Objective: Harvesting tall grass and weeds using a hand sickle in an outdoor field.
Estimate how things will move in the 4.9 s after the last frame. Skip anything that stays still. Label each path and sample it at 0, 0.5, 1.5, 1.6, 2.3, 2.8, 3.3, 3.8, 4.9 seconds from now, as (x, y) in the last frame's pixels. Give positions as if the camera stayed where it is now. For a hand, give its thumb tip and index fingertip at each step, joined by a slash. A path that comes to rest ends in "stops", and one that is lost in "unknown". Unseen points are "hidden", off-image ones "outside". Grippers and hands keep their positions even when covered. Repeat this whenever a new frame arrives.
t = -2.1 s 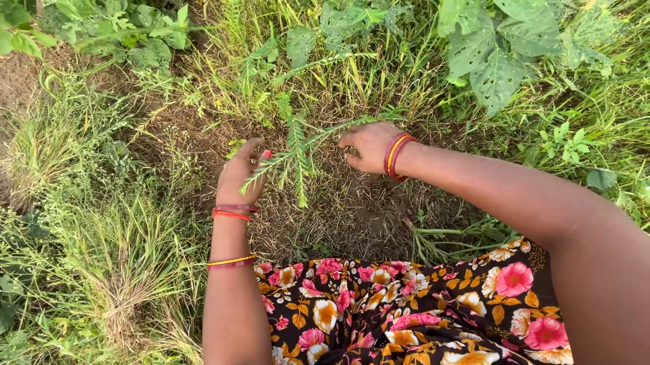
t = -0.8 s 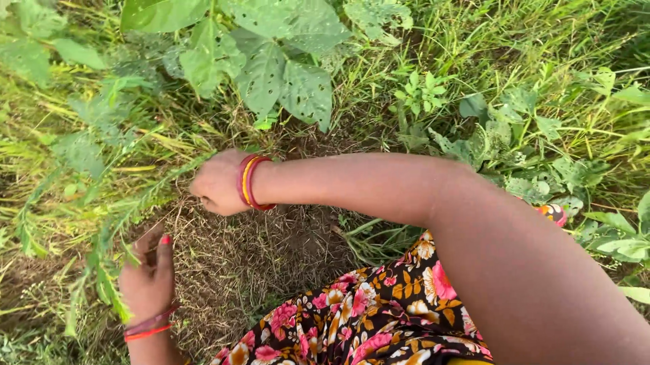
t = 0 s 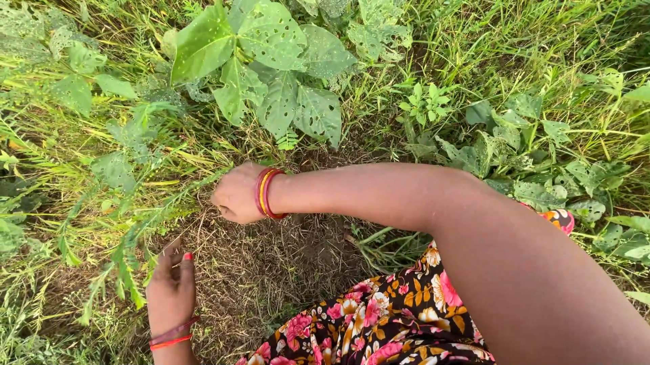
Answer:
left hand: (189, 258)/(178, 242) (183, 257)/(171, 241) (182, 258)/(172, 252) (184, 259)/(173, 251) (187, 258)/(175, 250) (208, 250)/(200, 237) (206, 251)/(198, 239) (204, 250)/(190, 234) (208, 250)/(202, 239)
right hand: (225, 209)/(234, 205) (227, 212)/(234, 209) (228, 212)/(233, 210) (227, 212)/(233, 210) (226, 210)/(229, 207) (231, 209)/(237, 205) (238, 209)/(244, 204) (237, 208)/(243, 202) (239, 200)/(242, 198)

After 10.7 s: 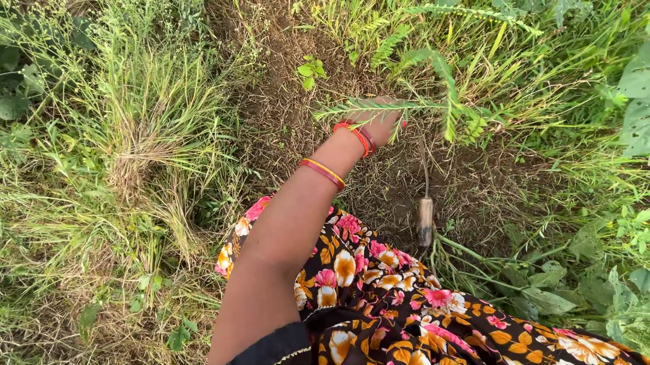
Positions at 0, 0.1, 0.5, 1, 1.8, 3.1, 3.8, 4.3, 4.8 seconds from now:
hand sickle with wooden handle: (427, 193) (427, 193) (427, 193) (426, 190) (438, 191) (502, 218) (506, 228) (516, 230) (517, 232)
left hand: (403, 122)/(400, 110) (405, 123)/(403, 108) (409, 123)/(408, 112) (417, 116)/(417, 112) (417, 122)/(416, 111) (427, 142)/(422, 127) (413, 197)/(418, 183) (408, 192)/(408, 175) (434, 211)/(433, 197)

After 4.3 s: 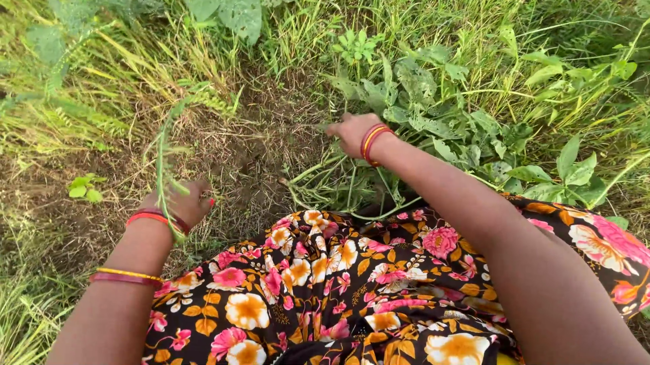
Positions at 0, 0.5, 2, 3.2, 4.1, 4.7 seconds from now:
hand sickle with wooden handle: (313, 127) (316, 127) (339, 118) (337, 116) (337, 117) (340, 110)
left hand: (213, 203)/(204, 190) (229, 199)/(224, 189) (352, 165)/(342, 160) (352, 205)/(348, 203) (190, 255)/(186, 240) (197, 229)/(189, 218)
right hand: (345, 144)/(327, 133) (343, 141)/(329, 131) (370, 143)/(366, 137) (366, 139)/(363, 135) (370, 144)/(361, 134) (375, 148)/(364, 135)

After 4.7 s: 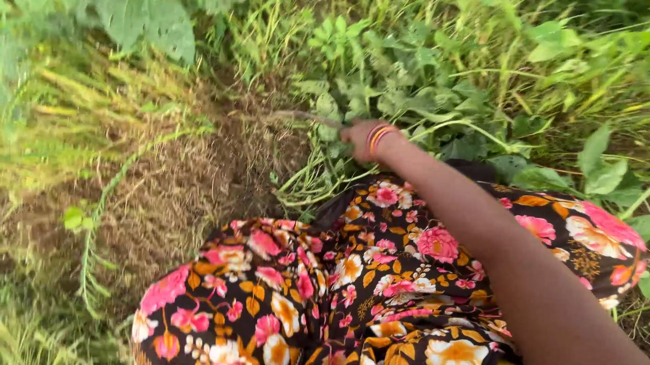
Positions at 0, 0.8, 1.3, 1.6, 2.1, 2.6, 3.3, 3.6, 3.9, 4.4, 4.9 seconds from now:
hand sickle with wooden handle: (319, 120) (280, 134) (291, 152) (297, 153) (284, 173) (270, 189) (234, 147) (235, 125) (286, 132) hidden hidden
left hand: (194, 248)/(186, 237) (182, 164)/(172, 150) (220, 170)/(217, 177) (245, 182)/(245, 181) (244, 129)/(252, 131) (225, 153)/(233, 148) (212, 197)/(224, 190) (227, 165)/(220, 162) (227, 123)/(217, 140) (249, 207)/(238, 204) (250, 188)/(236, 178)
right hand: (357, 154)/(346, 142) (318, 164)/(299, 132) (307, 174)/(304, 157) (318, 181)/(312, 157) (312, 218)/(306, 180) (303, 228)/(293, 198) (293, 218)/(271, 202) (308, 168)/(281, 132) (321, 150)/(303, 109) (234, 123)/(236, 115) (197, 171)/(198, 159)

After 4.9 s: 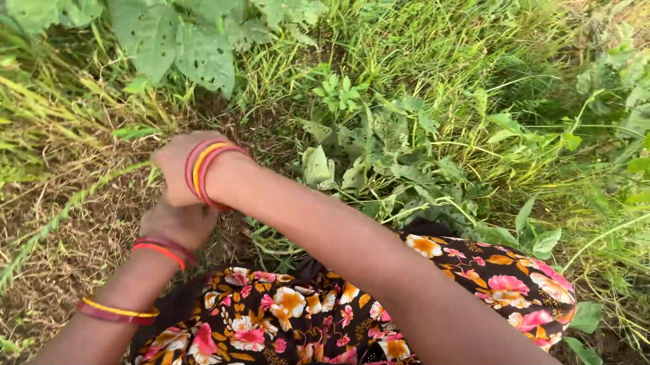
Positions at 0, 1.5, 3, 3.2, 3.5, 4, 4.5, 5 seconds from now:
left hand: (223, 208)/(206, 196) (187, 196)/(186, 163) (195, 195)/(184, 155) (199, 193)/(189, 156) (212, 186)/(194, 149) (208, 187)/(192, 142) (208, 190)/(191, 148) (206, 198)/(190, 162)
right hand: (175, 186)/(174, 172) (120, 161)/(126, 142) (135, 169)/(146, 163) (140, 166)/(148, 160) (156, 160)/(157, 152) (186, 129)/(184, 130) (181, 136)/(177, 134) (200, 126)/(192, 129)

